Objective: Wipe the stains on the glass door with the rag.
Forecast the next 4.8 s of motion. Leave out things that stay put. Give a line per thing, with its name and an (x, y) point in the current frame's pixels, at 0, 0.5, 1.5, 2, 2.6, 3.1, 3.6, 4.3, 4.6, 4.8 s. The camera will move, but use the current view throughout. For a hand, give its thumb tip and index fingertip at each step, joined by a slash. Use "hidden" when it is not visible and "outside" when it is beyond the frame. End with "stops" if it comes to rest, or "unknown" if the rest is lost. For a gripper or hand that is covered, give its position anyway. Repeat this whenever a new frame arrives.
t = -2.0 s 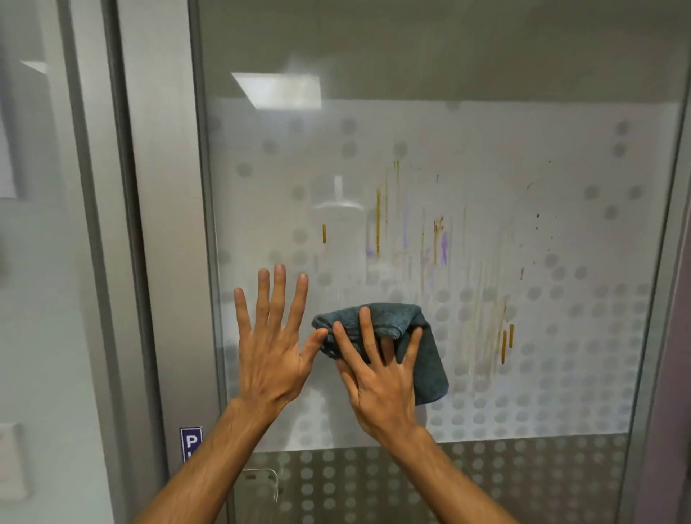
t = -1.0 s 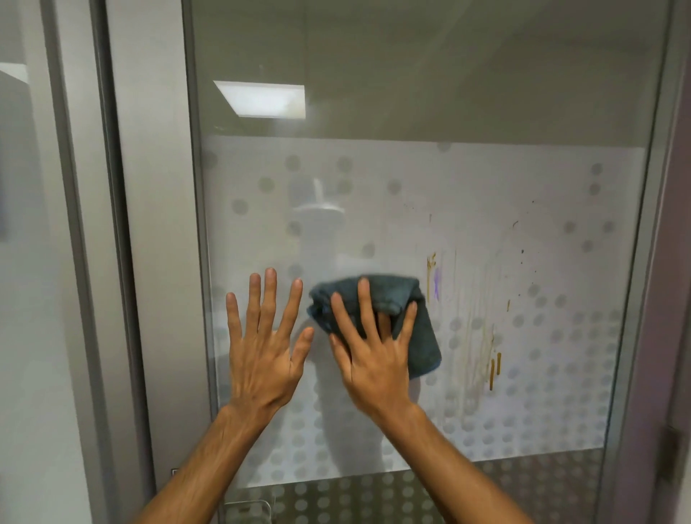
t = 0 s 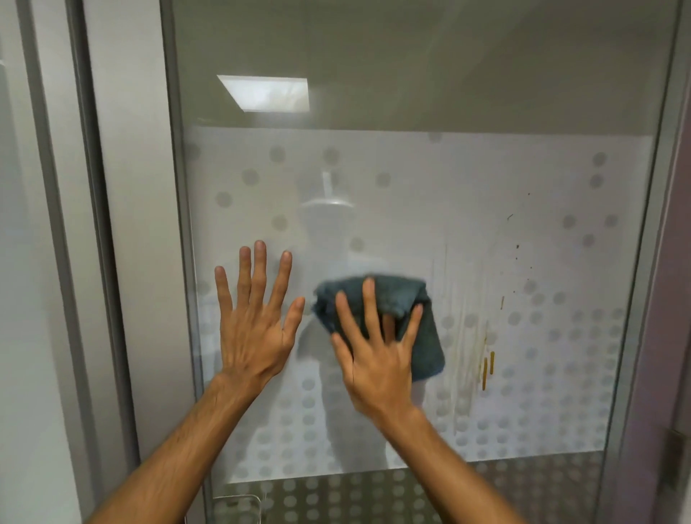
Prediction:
dark teal rag: (387, 319) (394, 222) (380, 377) (412, 309) (438, 374) (462, 339) (476, 370) (500, 319) (503, 336) (525, 263)
left hand: (298, 297)/(278, 253) (309, 293)/(295, 251) (318, 308)/(299, 264) (345, 315)/(323, 270) (387, 311)/(364, 267) (405, 312)/(384, 268) (428, 315)/(411, 271) (429, 297)/(411, 253) (441, 287)/(424, 242) (446, 273)/(428, 227)
right hand: (338, 335)/(347, 296) (362, 251)/(347, 212) (371, 406)/(344, 383) (379, 338)/(372, 304) (437, 408)/(407, 391) (442, 382)/(427, 351) (474, 407)/(449, 387) (471, 352)/(469, 317) (489, 372)/(471, 342) (497, 285)/(490, 250)

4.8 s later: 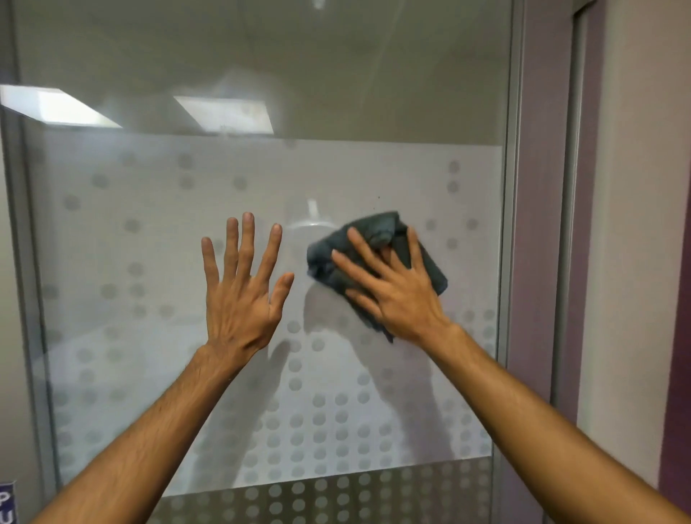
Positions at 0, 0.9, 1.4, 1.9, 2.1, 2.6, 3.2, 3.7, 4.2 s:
dark teal rag: (376, 263) (349, 357) (305, 163) (252, 380) (241, 306) (200, 220) (221, 405) (264, 287) (284, 431)
left hand: (289, 273)/(271, 227) (252, 275)/(233, 230) (203, 263)/(180, 216) (166, 285)/(145, 238) (151, 285)/(132, 237) (125, 283)/(106, 233) (153, 307)/(138, 258) (178, 308)/(164, 261) (231, 329)/(217, 282)
right hand: (352, 285)/(341, 250) (315, 364)/(315, 326) (268, 172)/(275, 126) (236, 413)/(209, 386) (214, 322)/(198, 285) (165, 237)/(159, 194) (224, 434)/(182, 426) (235, 314)/(232, 276) (287, 456)/(251, 455)

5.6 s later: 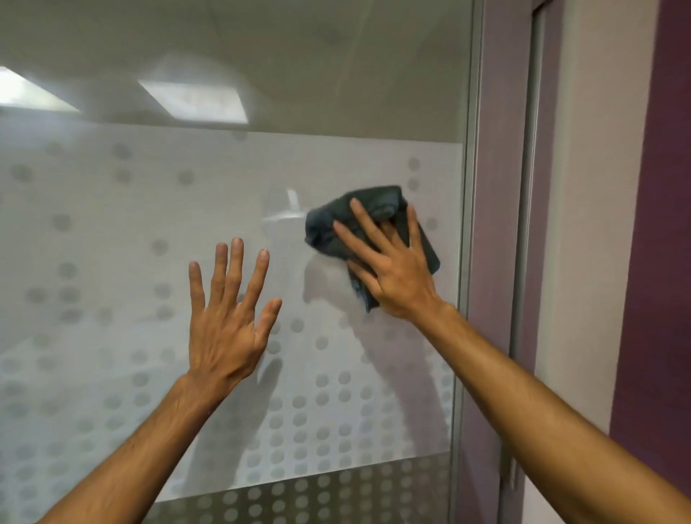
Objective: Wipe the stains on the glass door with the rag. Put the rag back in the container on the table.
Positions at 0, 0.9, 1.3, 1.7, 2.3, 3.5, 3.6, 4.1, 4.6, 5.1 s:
dark teal rag: (373, 236) (324, 420) (277, 442) outside outside hidden hidden hidden hidden hidden
left hand: (273, 299)/(256, 252) (260, 389)/(239, 348) (276, 477)/(270, 448) outside/(168, 523) outside unknown
right hand: (352, 257)/(342, 221) (319, 437)/(305, 402) (279, 479)/(292, 413) outside/(248, 470) outside unknown

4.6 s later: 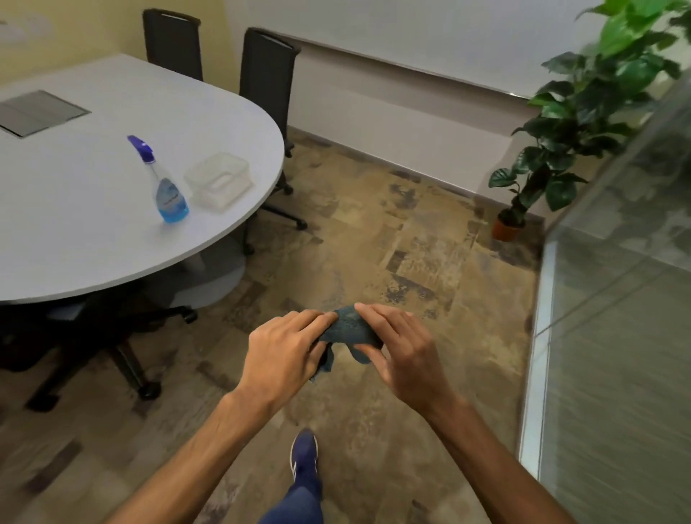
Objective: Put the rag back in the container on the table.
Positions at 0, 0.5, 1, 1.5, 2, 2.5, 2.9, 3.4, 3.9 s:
dark teal rag: (345, 332) (254, 166) (264, 64) (273, 24) (224, 7) (189, 15) (193, 46) (202, 73) (203, 86)
left hand: (326, 335)/(332, 319) (267, 247)/(269, 226) (274, 178)/(263, 160) (282, 139)/(279, 127) (239, 125)/(233, 113) (212, 119)/(207, 124) (213, 134)/(202, 133) (218, 155)/(216, 157) (217, 160)/(215, 163)
right hand: (362, 341)/(364, 306) (308, 236)/(306, 207) (282, 158)/(290, 152) (277, 132)/(279, 115) (252, 120)/(239, 109) (229, 129)/(228, 119) (232, 144)/(230, 135) (235, 162)/(231, 159) (237, 170)/(232, 169)

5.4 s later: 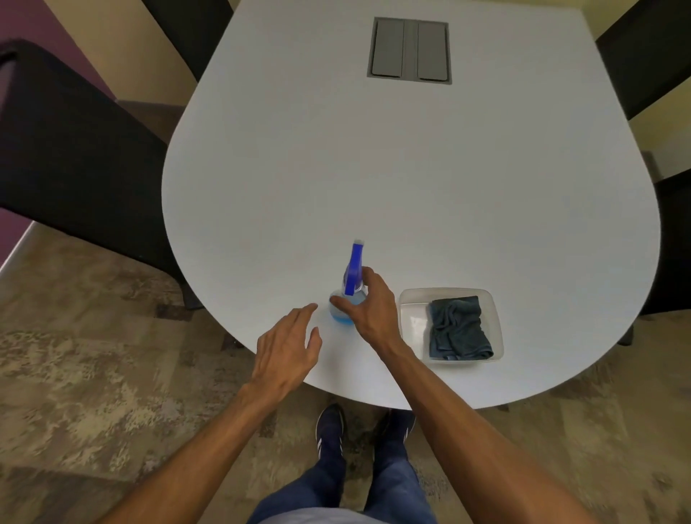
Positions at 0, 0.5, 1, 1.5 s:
blue spray bottle: (349, 292) (354, 282) (439, 293) (429, 317)
left hand: (318, 328)/(311, 303) (311, 314)/(306, 287) (359, 308)/(359, 279) (393, 320)/(390, 284)
right hand: (332, 297)/(358, 273) (340, 279)/(365, 267) (427, 277)/(456, 286) (417, 298)/(444, 298)

